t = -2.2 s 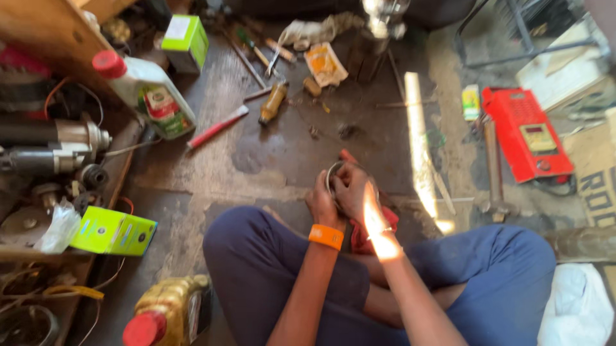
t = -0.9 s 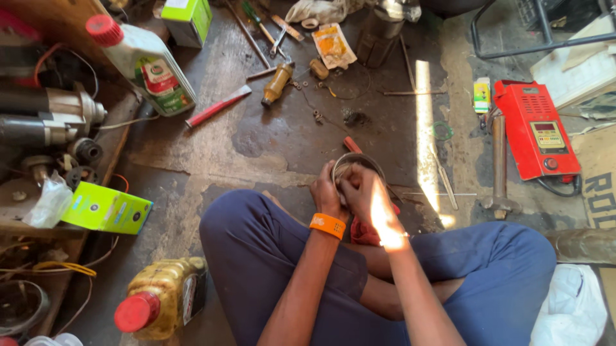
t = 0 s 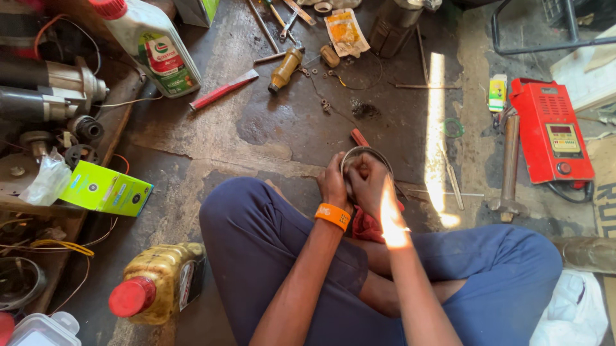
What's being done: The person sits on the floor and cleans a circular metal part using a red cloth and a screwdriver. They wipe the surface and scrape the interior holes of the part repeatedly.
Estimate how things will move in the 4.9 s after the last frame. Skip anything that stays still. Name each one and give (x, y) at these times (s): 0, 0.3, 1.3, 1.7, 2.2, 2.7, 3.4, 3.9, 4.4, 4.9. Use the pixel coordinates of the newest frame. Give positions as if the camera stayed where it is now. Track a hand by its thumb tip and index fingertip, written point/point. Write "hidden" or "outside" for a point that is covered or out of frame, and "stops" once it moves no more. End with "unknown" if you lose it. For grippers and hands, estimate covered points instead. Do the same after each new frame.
left hand: (338, 155)/(346, 160) (340, 155)/(347, 163) (340, 156)/(352, 159) (345, 155)/(353, 159) (345, 154)/(353, 158) (349, 152)/(358, 153) (355, 148)/(360, 161) (352, 151)/(359, 158) (352, 148)/(358, 155) (354, 151)/(360, 152)
right hand: (350, 170)/(351, 172) (351, 171)/(354, 175) (352, 170)/(351, 171) (354, 169)/(355, 173) (353, 168)/(355, 171) (366, 168)/(366, 174) (361, 166)/(363, 171) (357, 163)/(361, 169) (353, 174)/(356, 181) (358, 169)/(359, 178)

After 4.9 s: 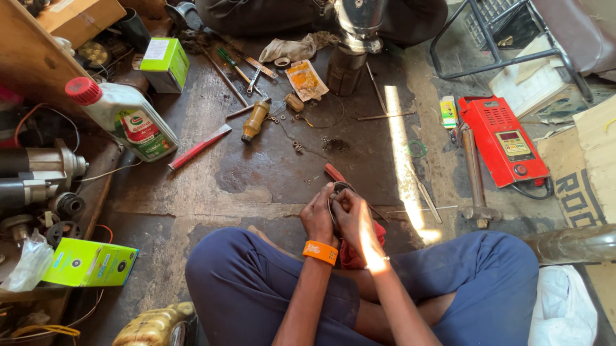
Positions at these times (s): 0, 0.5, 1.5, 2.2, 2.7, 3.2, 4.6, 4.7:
right hand: (333, 202)/(336, 210) (334, 200)/(337, 208) (335, 200)/(338, 204) (327, 205)/(333, 211) (328, 203)/(331, 205) (326, 204)/(326, 206) (327, 197)/(329, 196) (331, 186)/(332, 184)

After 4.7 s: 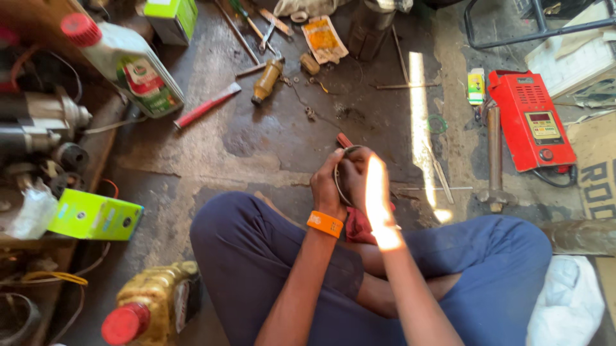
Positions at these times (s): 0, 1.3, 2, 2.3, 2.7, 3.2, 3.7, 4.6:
round metal housing cover: (350, 171) (375, 177) (382, 179) (378, 176) (370, 171) (371, 173) (367, 168) (352, 169)
small grey sandpaper piece: hidden hidden hidden hidden (463, 193) (362, 166) hidden hidden
left hand: (336, 152)/(343, 153) (336, 151)/(358, 147) (334, 162)/(351, 157) (337, 159)/(356, 155) (327, 155)/(353, 147) (342, 153)/(356, 164) (341, 156)/(352, 169) (330, 154)/(336, 167)
right hand: (345, 158)/(345, 157) (379, 209)/(378, 202) (399, 205)/(399, 192) (404, 202)/(403, 180) (463, 190)/(466, 180) (362, 177)/(362, 169) (348, 172)/(351, 176) (336, 175)/(337, 178)

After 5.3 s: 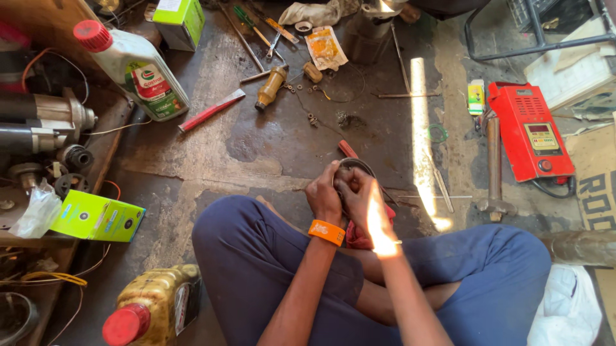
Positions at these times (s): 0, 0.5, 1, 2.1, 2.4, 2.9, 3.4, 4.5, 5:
round metal housing cover: (353, 177) (327, 166) (363, 171) (357, 168) (372, 171) (391, 188) (388, 185) (379, 177) (376, 175)
long red-handled screwdriver: (348, 151) (348, 151) (348, 151) (436, 169) (501, 237) (516, 228) (462, 231) (447, 221) (456, 193)
left hand: (330, 161)/(340, 169) (298, 151)/(310, 149) (328, 155)/(343, 148) (317, 148)/(344, 141) (334, 149)/(363, 145) (362, 161)/(404, 153) (361, 163)/(400, 143) (342, 164)/(378, 138) (335, 159)/(365, 148)
right hand: (337, 178)/(341, 182) (408, 180)/(408, 184) (380, 165)/(371, 167) (451, 175)/(448, 171) (472, 265)/(467, 254) (460, 224)/(456, 212) (421, 220)/(416, 209) (414, 202)/(408, 198) (421, 190)/(413, 179)

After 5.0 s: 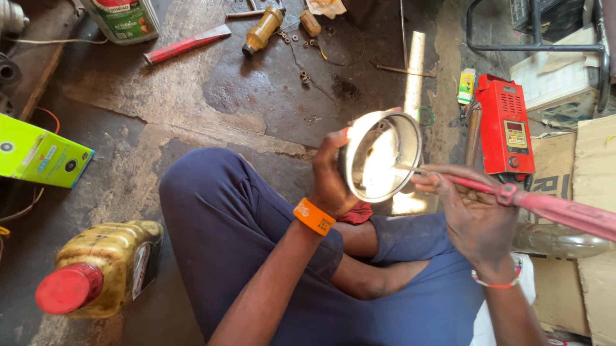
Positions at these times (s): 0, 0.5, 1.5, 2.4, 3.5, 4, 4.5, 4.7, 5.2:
round metal housing cover: (382, 156) (368, 153) (344, 142) (358, 153) (358, 146) stops
long red-handled screwdriver: (510, 195) (489, 206) (478, 178) (437, 176) (467, 194) (465, 192) (475, 180) (473, 181) (465, 180)
left hand: (340, 131)/(374, 123) (331, 124)/(370, 121) (311, 105)/(330, 110) (342, 114)/(362, 126) (331, 107)/(351, 116) (331, 109)/(349, 115) stops
right hand: (433, 180)/(425, 167) (423, 184)/(416, 172) (402, 165)/(396, 162) (394, 169)/(389, 152) (401, 172)/(396, 160) (400, 171)/(397, 163) (406, 165)/(400, 157) (410, 163)/(403, 156) (403, 166)/(399, 158)

